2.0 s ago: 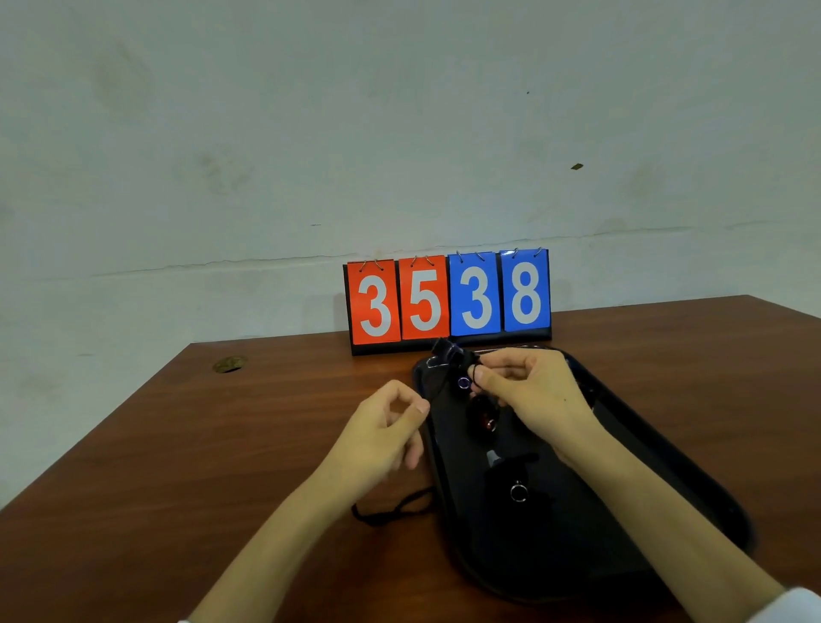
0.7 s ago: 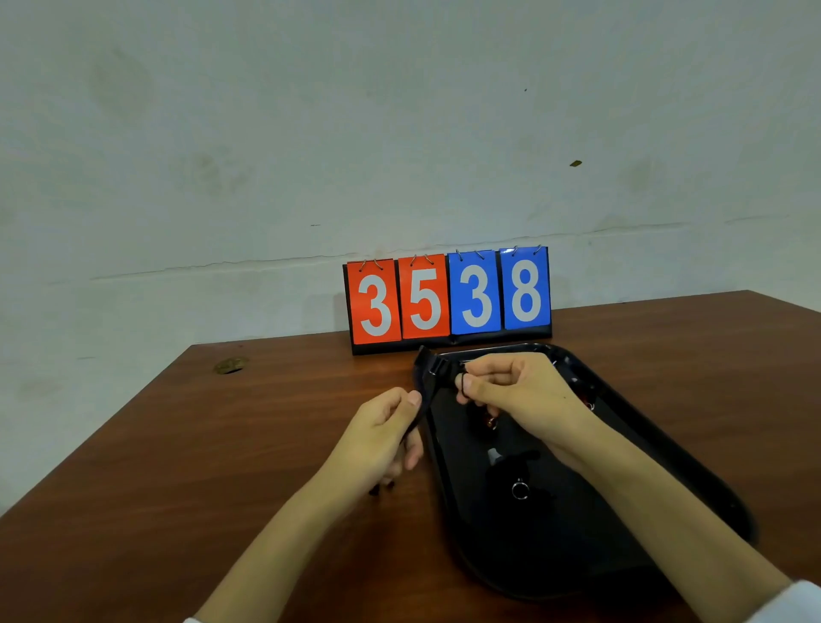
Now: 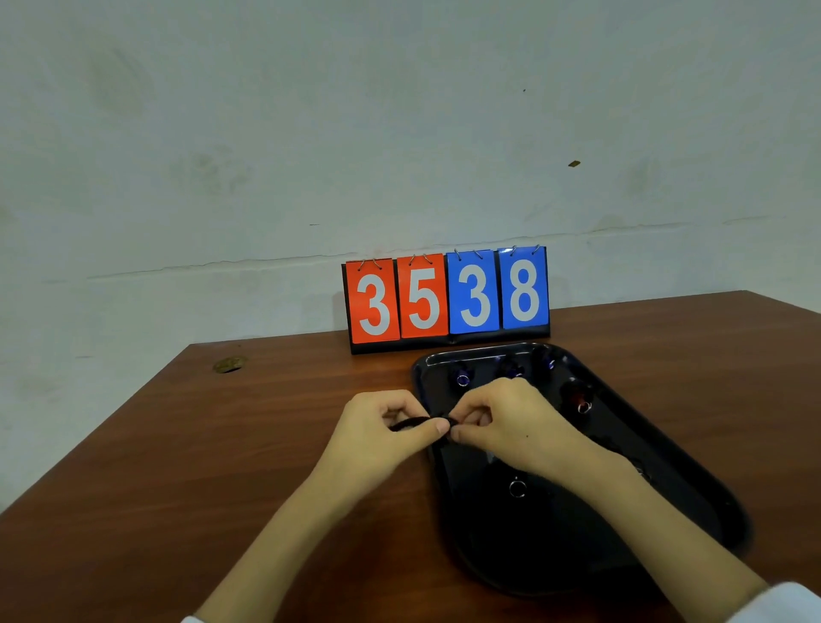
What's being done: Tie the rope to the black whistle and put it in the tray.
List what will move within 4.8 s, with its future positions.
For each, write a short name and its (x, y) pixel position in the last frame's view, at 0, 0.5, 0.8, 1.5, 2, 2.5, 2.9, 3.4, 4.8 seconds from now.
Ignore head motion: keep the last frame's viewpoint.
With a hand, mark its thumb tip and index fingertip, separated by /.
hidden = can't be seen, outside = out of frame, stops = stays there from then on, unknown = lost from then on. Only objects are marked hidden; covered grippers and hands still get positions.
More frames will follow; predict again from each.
black whistle with black cord: (443, 421) (412, 426) (441, 378) (421, 393) (425, 402) (422, 401) (433, 399) (437, 417) (404, 415)
left hand: (446, 418)/(435, 428) (413, 400)/(416, 422) (427, 410)/(438, 409) (403, 380)/(392, 369) (416, 397)/(425, 383) (408, 392)/(409, 372) (432, 412)/(431, 383) (422, 403)/(434, 367) (387, 388)/(396, 383)
right hand: (446, 427)/(442, 420) (433, 428)/(420, 427) (452, 382)/(447, 378) (437, 399)/(435, 400) (434, 404)/(432, 408) (432, 406)/(433, 406) (436, 402)/(437, 407) (429, 417)/(427, 434) (539, 405)/(537, 390)

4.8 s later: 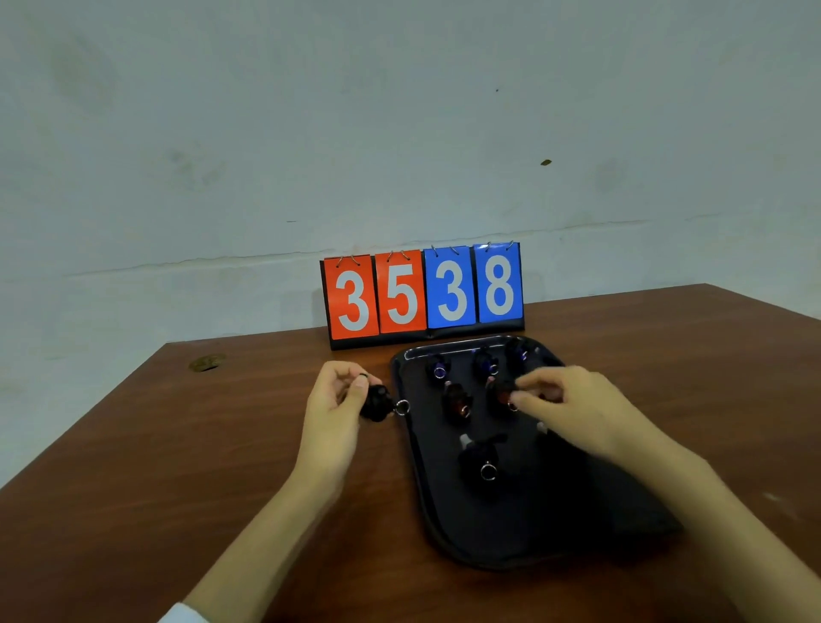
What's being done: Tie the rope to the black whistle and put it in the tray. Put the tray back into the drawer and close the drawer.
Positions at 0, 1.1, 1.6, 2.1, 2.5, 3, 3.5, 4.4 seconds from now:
black whistle with black cord: (377, 402) (430, 398) (586, 424) hidden hidden hidden hidden hidden
black plastic tray: (523, 450) (523, 450) (523, 450) (523, 450) (514, 444) (529, 462) outside hidden
left hand: (363, 380)/(372, 374) (443, 412)/(425, 376) (408, 422)/(416, 408) (398, 433)/(411, 415) (405, 399)/(394, 402) (422, 414)/(418, 421) (620, 462)/(614, 467) outside
right hand: (508, 393)/(507, 379) (412, 435)/(424, 359) (566, 399)/(582, 378) (580, 386)/(594, 379) (593, 383)/(591, 397) (622, 412)/(612, 411) outside unknown

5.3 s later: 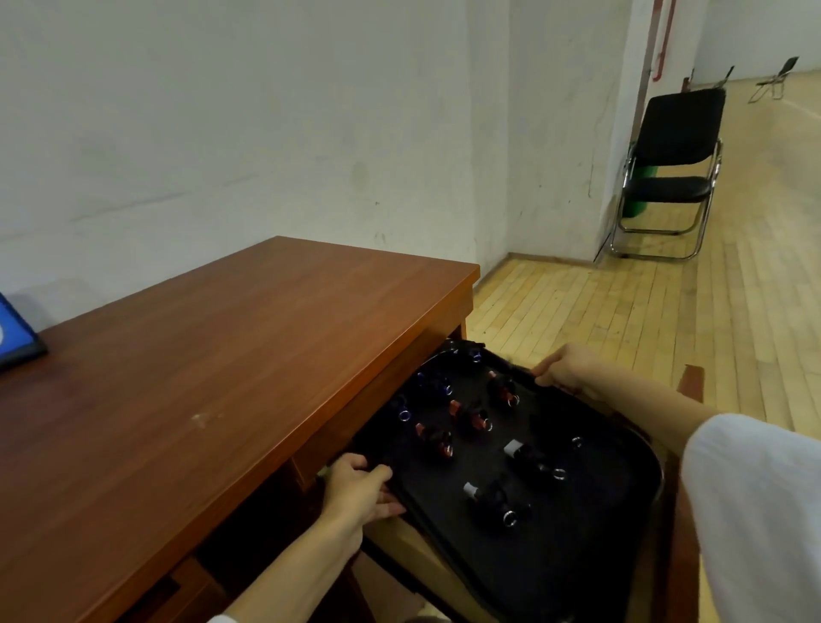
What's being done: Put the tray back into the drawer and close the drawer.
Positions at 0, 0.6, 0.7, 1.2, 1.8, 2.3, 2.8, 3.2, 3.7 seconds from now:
black plastic tray: (507, 471) (493, 469) (493, 474) (498, 495) (504, 502) (515, 515) (515, 515) (515, 515) hidden
wooden drawer with black handle: (513, 507) (513, 507) (513, 507) (513, 507) (513, 507) (513, 507) (506, 508) (442, 466) (432, 402)
left hand: (390, 473)/(367, 457) (438, 473)/(428, 473) (443, 472)/(434, 474) (456, 504)/(432, 494) (460, 512)/(435, 515) (483, 473)/(457, 465) (696, 582)/(689, 523) (504, 484)/(512, 449) (370, 460)/(391, 413)
right hand: (541, 381)/(533, 375) (528, 385)/(518, 381) (534, 384)/(521, 385) (541, 400)/(520, 401) (535, 429)/(515, 410) (717, 409)/(696, 415) (663, 565)/(660, 575) (522, 493)/(522, 502) (419, 445)/(418, 444)

